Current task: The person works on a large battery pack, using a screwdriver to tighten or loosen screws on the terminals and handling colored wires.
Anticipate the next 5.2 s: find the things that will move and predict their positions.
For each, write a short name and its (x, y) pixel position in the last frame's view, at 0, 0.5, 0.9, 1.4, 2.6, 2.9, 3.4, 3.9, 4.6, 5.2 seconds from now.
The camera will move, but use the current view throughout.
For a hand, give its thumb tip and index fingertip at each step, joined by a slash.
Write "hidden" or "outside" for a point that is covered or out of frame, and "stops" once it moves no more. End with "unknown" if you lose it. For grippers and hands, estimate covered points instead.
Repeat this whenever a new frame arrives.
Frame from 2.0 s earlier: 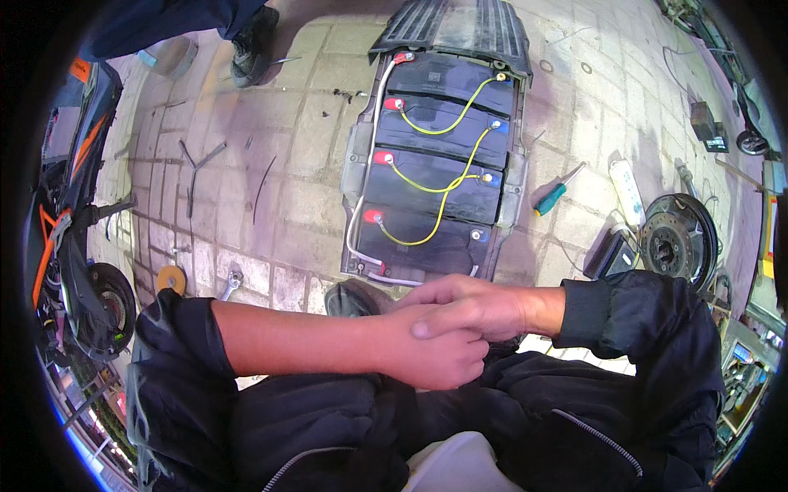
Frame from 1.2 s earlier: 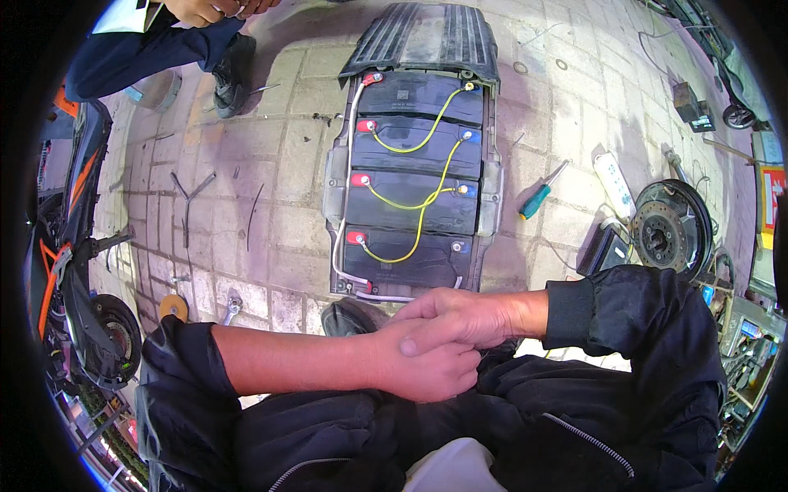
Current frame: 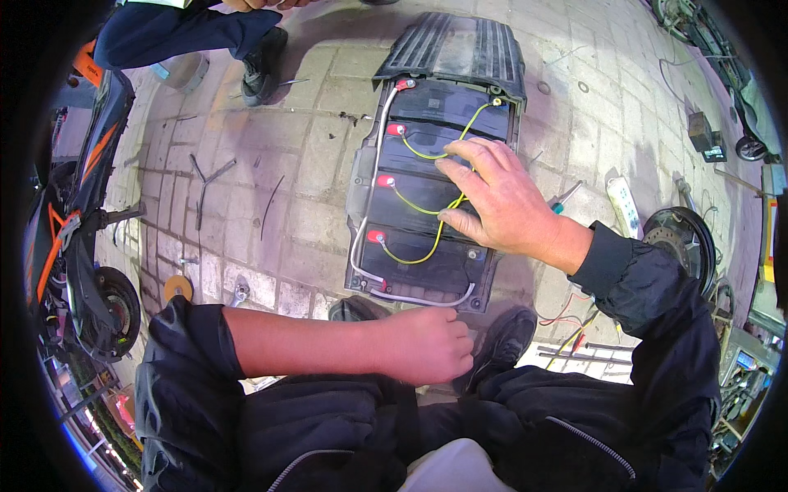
green-handled screwdriver: (561, 202) (561, 202) (561, 202) (561, 202) (561, 202) (561, 202) (561, 202) (551, 205) (554, 252) (539, 271)
left hand: (445, 368)/(444, 359) (439, 355)/(443, 345) (433, 294)/(437, 232) (425, 271)/(419, 230) (355, 171)/(349, 155) (328, 242)/(321, 228) (380, 311)/(372, 291) (360, 400)/(332, 417) (367, 337)/(353, 312) (373, 268)/(355, 243)
right hand: (449, 216)/(445, 164) (459, 232)/(453, 189) (472, 237)/(463, 208) (479, 268)/(471, 231) (469, 258)/(458, 204) (453, 230)/(444, 184) (482, 221)/(474, 191) (538, 220)/(537, 215) (569, 267)/(588, 243) (557, 293)/(538, 266)

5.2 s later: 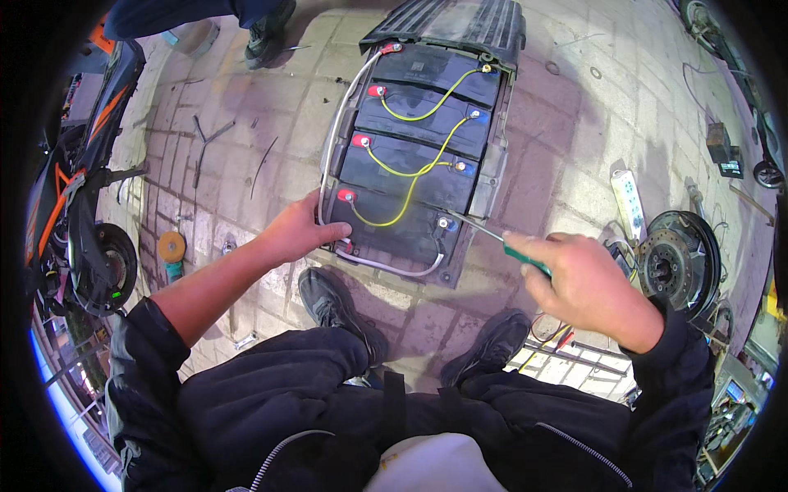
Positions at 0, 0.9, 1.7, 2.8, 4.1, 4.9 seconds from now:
green-handled screwdriver: (513, 248) (539, 231) (614, 134) (475, 177) (513, 107) (463, 192)
left hand: (346, 230)/(334, 205) (394, 217)/(405, 165) (160, 168)/(156, 149) (267, 189)/(269, 162) (228, 168)/(211, 157) (292, 206)/(290, 183)
right hand: (531, 275)/(513, 242) (571, 265)/(541, 229) (586, 183)/(557, 91) (515, 217)/(483, 151) (496, 143)/(495, 111) (488, 195)/(465, 160)

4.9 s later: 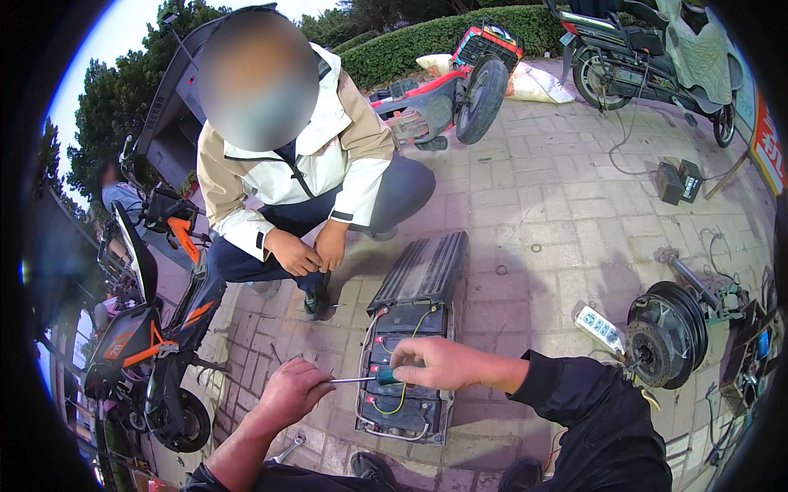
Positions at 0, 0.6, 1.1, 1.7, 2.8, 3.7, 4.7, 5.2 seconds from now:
green-handled screwdriver: (379, 376) (387, 362) (376, 381) (416, 316) (526, 409) (526, 409) hidden hidden
left hand: (331, 390)/(330, 381) (317, 380)/(312, 372) (330, 390)/(328, 377) (319, 382)/(307, 382) (322, 406)/(321, 380) (332, 421)/(327, 394) (331, 421)/(325, 395) unknown
right hand: (397, 377)/(396, 366) (404, 363)/(406, 355) (399, 391)/(394, 372) (450, 272)/(448, 277) (512, 350)/(509, 342) (459, 399)/(460, 393) (480, 433)/(484, 417) (480, 433)/(482, 417)

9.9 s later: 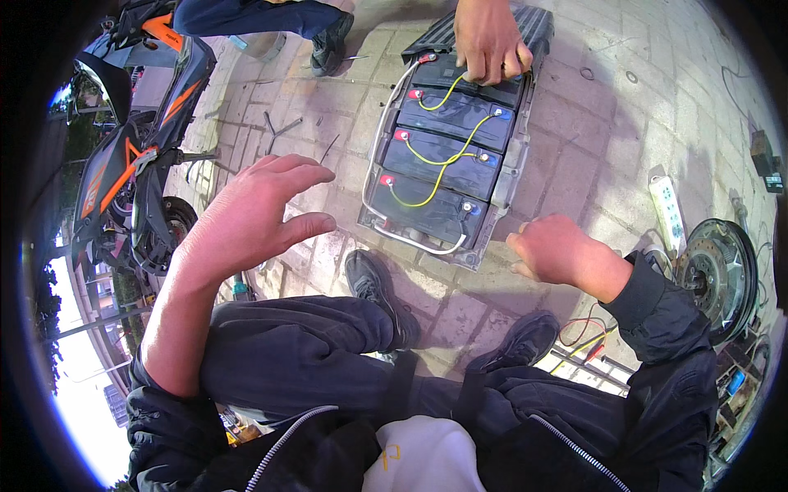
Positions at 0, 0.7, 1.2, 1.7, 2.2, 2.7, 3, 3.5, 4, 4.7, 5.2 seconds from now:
yellow jumper wire: (449, 160) (449, 160) (449, 160) (454, 156) (434, 121) (453, 137) stops
yellow jumper wire: (431, 196) (431, 196) (431, 196) (431, 196) (431, 196) (431, 196) (432, 198) (425, 192) (414, 166) (444, 172) (444, 169)
left hand: (325, 223)/(323, 175) (329, 226)/(331, 177) (407, 182)/(411, 170) (439, 174)/(440, 164) (435, 136)/(430, 135) (423, 219)/(422, 197) (424, 213)/(420, 199) (418, 201)/(409, 197) (409, 175)/(404, 185) (443, 190)/(440, 189) (452, 117)/(447, 109)
right hand: (518, 272)/(527, 250) (521, 264)/(526, 251) (527, 294)/(531, 282) (511, 316)/(512, 306) (495, 320)/(500, 313) (493, 334)/(496, 330) (485, 327)/(487, 324) (489, 327)/(490, 322) (486, 325)/(488, 320) (482, 326)/(484, 323) (480, 322)/(483, 322)

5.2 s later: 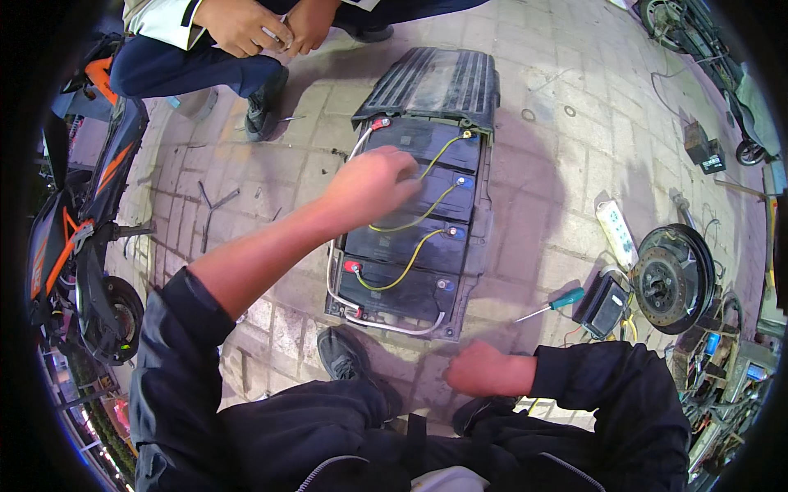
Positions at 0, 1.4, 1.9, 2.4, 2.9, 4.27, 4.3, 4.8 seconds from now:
long twisted metal rod: hidden (584, 388) (584, 388) (584, 388) (584, 390) (649, 358) (659, 347) (611, 146)
left hand: (415, 190)/(408, 180) (416, 288)/(446, 263) (415, 309)/(449, 287) (430, 313)/(460, 291) (426, 325)/(448, 295) (417, 292)/(426, 227) (423, 294)/(433, 227) (436, 312)/(444, 245)
right hand: (463, 379)/(464, 379) (625, 352)/(632, 343) (601, 357)/(611, 346) (594, 381)/(599, 374) (601, 382)/(602, 372) (681, 336)/(684, 326) (692, 330)/(695, 318) (694, 146)/(691, 136)

